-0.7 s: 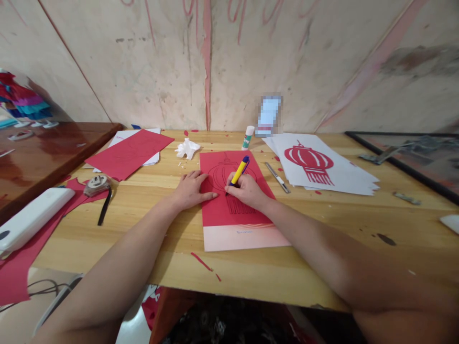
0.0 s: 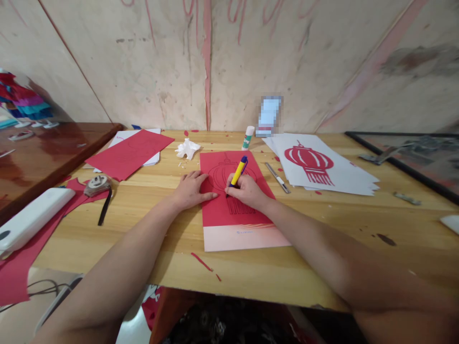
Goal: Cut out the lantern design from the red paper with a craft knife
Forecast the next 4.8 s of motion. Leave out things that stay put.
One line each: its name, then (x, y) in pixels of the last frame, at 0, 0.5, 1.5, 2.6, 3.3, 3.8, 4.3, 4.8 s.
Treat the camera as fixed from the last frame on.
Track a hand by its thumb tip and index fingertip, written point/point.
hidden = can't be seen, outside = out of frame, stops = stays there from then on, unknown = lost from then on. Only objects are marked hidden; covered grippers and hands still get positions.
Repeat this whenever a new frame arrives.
yellow pen with blue cap: (239, 171) (239, 172) (247, 166) (247, 165) (249, 163) (267, 153) (262, 154) (263, 154)
left hand: (216, 194)/(209, 179) (216, 195)/(210, 179) (216, 195)/(209, 178) (210, 187)/(204, 173) (206, 191)/(204, 172) (209, 186)/(204, 170) (213, 187)/(206, 173) (212, 183)/(206, 172)
right hand: (226, 190)/(229, 191) (226, 191)/(230, 191) (232, 178)/(236, 178) (229, 179)/(233, 178) (227, 174)/(232, 173) (248, 169)/(254, 167) (245, 173)/(251, 170) (245, 170)/(250, 168)

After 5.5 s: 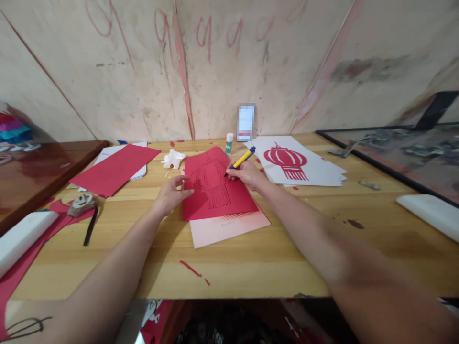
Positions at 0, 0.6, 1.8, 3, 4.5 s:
yellow pen with blue cap: (242, 160) (240, 159) (230, 173) stops
left hand: (193, 190)/(190, 178) (193, 198)/(189, 181) (200, 202)/(190, 182) (202, 204)/(193, 183) (185, 195)/(191, 183)
right hand: (225, 172)/(228, 170) (221, 170)/(226, 170) (214, 182)/(217, 183) stops

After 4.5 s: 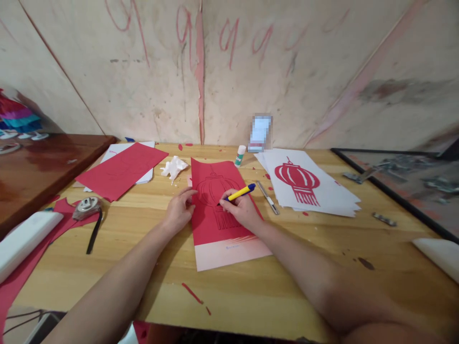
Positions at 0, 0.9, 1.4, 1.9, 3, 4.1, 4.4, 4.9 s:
yellow pen with blue cap: (238, 194) (240, 183) (233, 201) stops
left hand: (191, 206)/(198, 193) (190, 204)/(200, 196) (198, 206)/(200, 199) (201, 210)/(199, 201) stops
right hand: (220, 201)/(223, 201) (216, 196)/(222, 194) (214, 207)/(218, 208) (215, 208)/(217, 209) (213, 209)/(217, 211) stops

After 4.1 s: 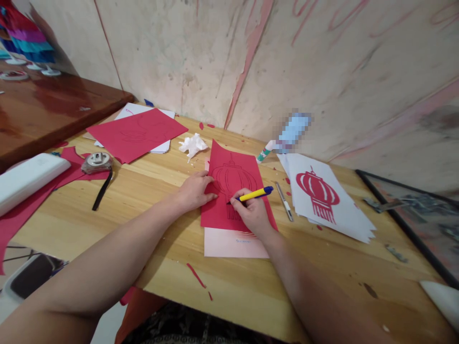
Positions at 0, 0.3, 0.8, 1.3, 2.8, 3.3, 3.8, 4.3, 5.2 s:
right hand: (232, 199)/(234, 202) (231, 200)/(233, 203) (231, 200)/(234, 203) (232, 201)/(234, 204) (231, 205)/(234, 207) (232, 206)/(234, 208) (231, 208)/(234, 210) (231, 209)/(234, 210) (232, 212)/(234, 212)

